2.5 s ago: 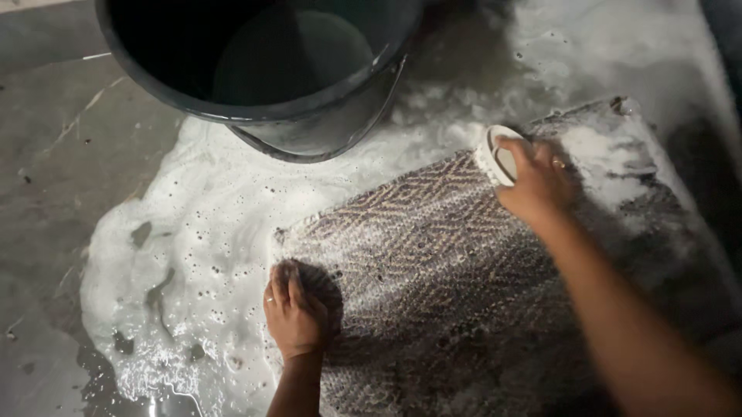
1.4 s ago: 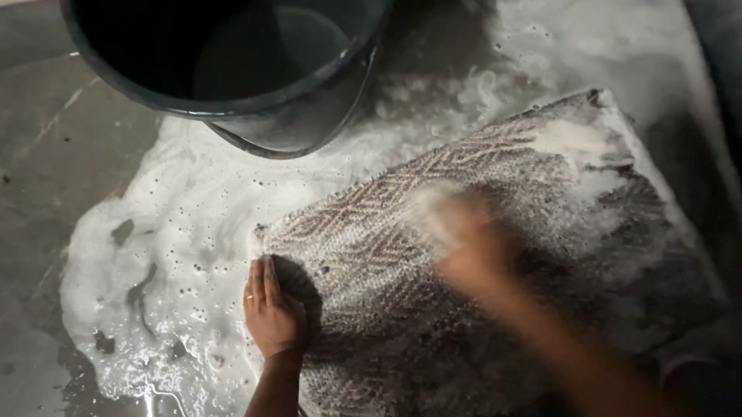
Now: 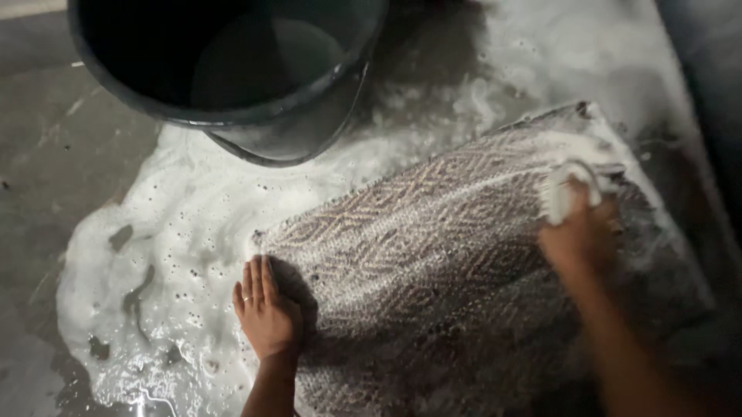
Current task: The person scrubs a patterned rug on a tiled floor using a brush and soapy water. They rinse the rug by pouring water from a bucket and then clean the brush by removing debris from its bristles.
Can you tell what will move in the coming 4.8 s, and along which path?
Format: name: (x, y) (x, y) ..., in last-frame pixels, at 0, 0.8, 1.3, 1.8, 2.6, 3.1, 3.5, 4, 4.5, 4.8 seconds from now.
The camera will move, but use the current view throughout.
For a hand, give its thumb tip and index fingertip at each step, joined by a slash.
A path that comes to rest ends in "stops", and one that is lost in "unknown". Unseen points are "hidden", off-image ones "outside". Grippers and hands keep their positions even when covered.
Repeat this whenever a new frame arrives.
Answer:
white oval scrub brush: (570, 192) (549, 202) (358, 219) (447, 155) (354, 227) (387, 218) (566, 126) (540, 133) (477, 197) (476, 192)
brown diamond-patterned rug: (466, 284) (468, 278) (411, 277) stops
left hand: (277, 291)/(263, 254) (266, 289)/(257, 251) (381, 276)/(359, 241) (366, 275)/(345, 241) (364, 275)/(345, 244) (367, 277)/(344, 246) (364, 276)/(341, 243) (362, 275)/(342, 244) stops
right hand: (518, 214)/(518, 193) (520, 234)/(545, 186) (344, 232)/(344, 199) (422, 166)/(434, 131) (353, 238)/(348, 205) (382, 216)/(379, 194) (540, 137)/(541, 113) (512, 144)/(515, 124) (460, 209)/(459, 183) (467, 188)/(455, 184)

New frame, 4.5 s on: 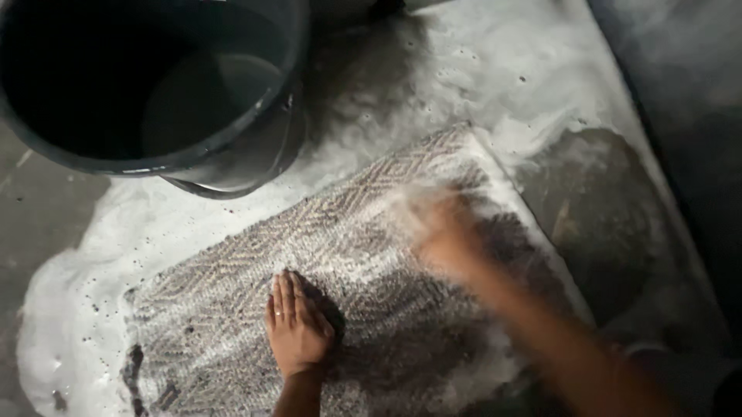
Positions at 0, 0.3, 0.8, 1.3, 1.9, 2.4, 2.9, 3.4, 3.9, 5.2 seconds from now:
white oval scrub brush: (415, 213) (416, 208) (493, 148) (494, 139) (511, 182) (500, 225) (435, 264) (369, 296) (372, 230) (378, 253)
right hand: (399, 227)/(397, 201) (405, 205)/(395, 202) (459, 171)/(469, 137) (483, 160)/(494, 123) (501, 195)/(510, 173) (479, 241)/(491, 207) (458, 254)/(461, 215) (376, 311)/(362, 282) (360, 250)/(353, 233) (378, 266)/(381, 235)

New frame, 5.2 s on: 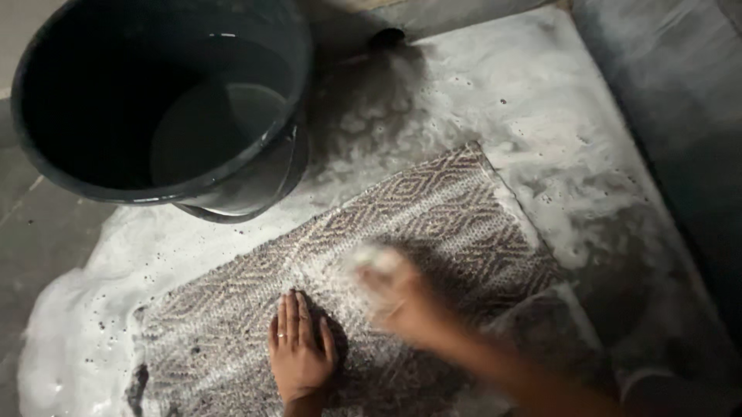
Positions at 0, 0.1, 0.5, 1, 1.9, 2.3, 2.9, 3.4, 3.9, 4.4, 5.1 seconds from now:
white oval scrub brush: (374, 273) (460, 208) (347, 322) (460, 271) (319, 376) (586, 233) (528, 218) (539, 283) (437, 358) outside (351, 370)
left hand: (321, 320)/(296, 293) (319, 321)/(294, 295) (315, 325)/(294, 294) (311, 323)/(292, 293) outside/(299, 386) outside/(289, 391) outside/(287, 394) outside/(285, 390) outside/(291, 390) stops
right hand: (375, 287)/(377, 256) (446, 230)/(456, 200) (401, 303)/(405, 264) (450, 294)/(457, 258) (321, 392)/(329, 340) (510, 243)/(523, 212) (493, 237)/(507, 199) (505, 313)/(527, 268) (440, 368)/(440, 327) outside/(354, 396) (358, 380)/(353, 352)

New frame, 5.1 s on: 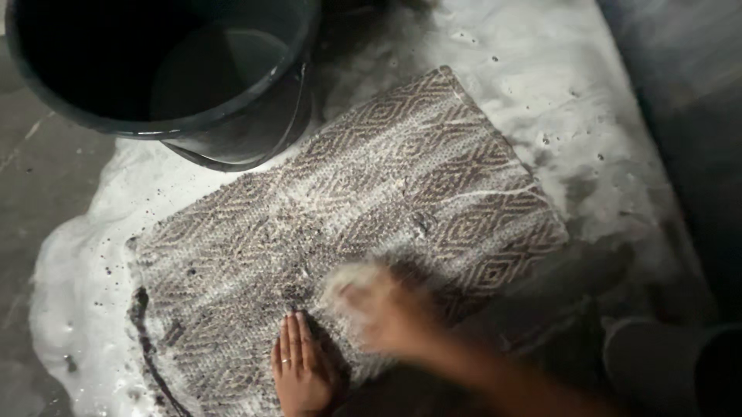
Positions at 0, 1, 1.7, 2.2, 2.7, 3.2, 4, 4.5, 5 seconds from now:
white oval scrub brush: (354, 297) (530, 192) (409, 215) (537, 170) (511, 164) (470, 237) (590, 215) (510, 244) (360, 270)
right hand: (361, 305)/(356, 282) (487, 212)/(497, 184) (417, 216)/(420, 192) (486, 179)/(492, 162) (483, 186)/(499, 156) (465, 263)/(473, 226) (540, 204)/(556, 182) (493, 251)/(495, 239) (372, 276)/(368, 267)

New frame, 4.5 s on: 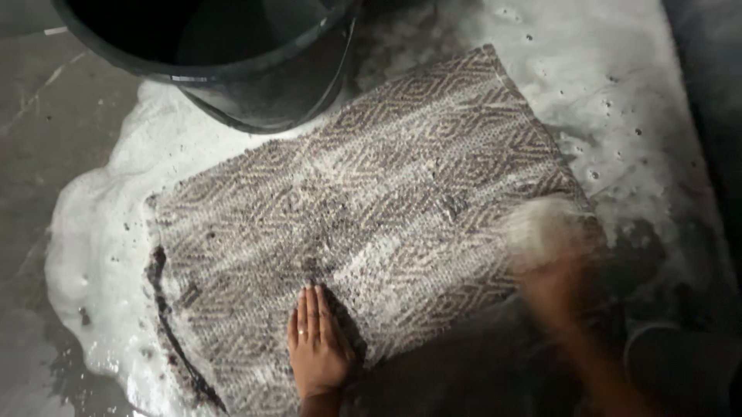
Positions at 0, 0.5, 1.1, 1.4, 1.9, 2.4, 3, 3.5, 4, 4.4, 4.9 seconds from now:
white oval scrub brush: (544, 233) (391, 244) (381, 310) (604, 186) (618, 221) (478, 250) (443, 237) (467, 349) outside stops
gray ribbed plastic mug: (669, 365) (669, 365) (669, 365) (669, 365) (669, 365) (669, 365) (669, 365) (669, 365) (669, 365) outside outside
left hand: (333, 323)/(316, 290) (333, 324)/(314, 292) (334, 327)/(315, 294) (331, 327)/(313, 294) (331, 328)/(312, 294) (334, 328)/(314, 293) (329, 324)/(309, 291) (339, 358)/(329, 314) outside/(380, 404) outside (365, 312)/(373, 293)
right hand: (521, 239)/(525, 227) (399, 252)/(395, 243) (404, 313)/(397, 284) (563, 209)/(581, 185) (551, 228)/(576, 197) (468, 278)/(484, 236) (432, 265)/(449, 209) (462, 360)/(482, 304) (627, 373)/(700, 377) (727, 408)/outside outside

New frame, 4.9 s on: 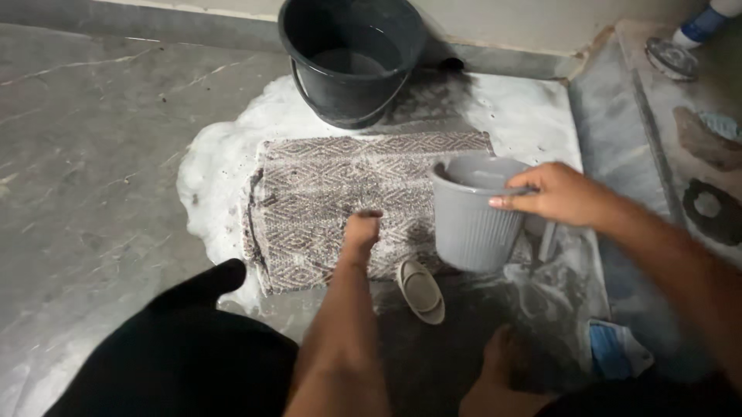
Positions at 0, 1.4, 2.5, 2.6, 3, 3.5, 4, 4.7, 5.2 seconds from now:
gray ribbed plastic mug: (479, 214) (428, 118) (434, 81) (443, 68) (425, 37) (386, 70) (379, 94) (378, 41) (362, 50)
left hand: (377, 222)/(382, 217) (405, 81)/(396, 118) (468, 139)/(474, 124) (473, 132)/(482, 114) (446, 97)/(459, 74) (418, 94)/(416, 88) (372, 48)/(363, 54) (308, 51)/(295, 36) (286, 86)/(287, 89)
right hand: (495, 208)/(503, 210) (423, 124)/(440, 122) (417, 145)/(416, 142) (416, 136)/(415, 134) (407, 137)/(409, 136) (427, 141)/(425, 152) (414, 100)/(417, 101) (378, 42)/(381, 24) (361, 63)/(358, 57)

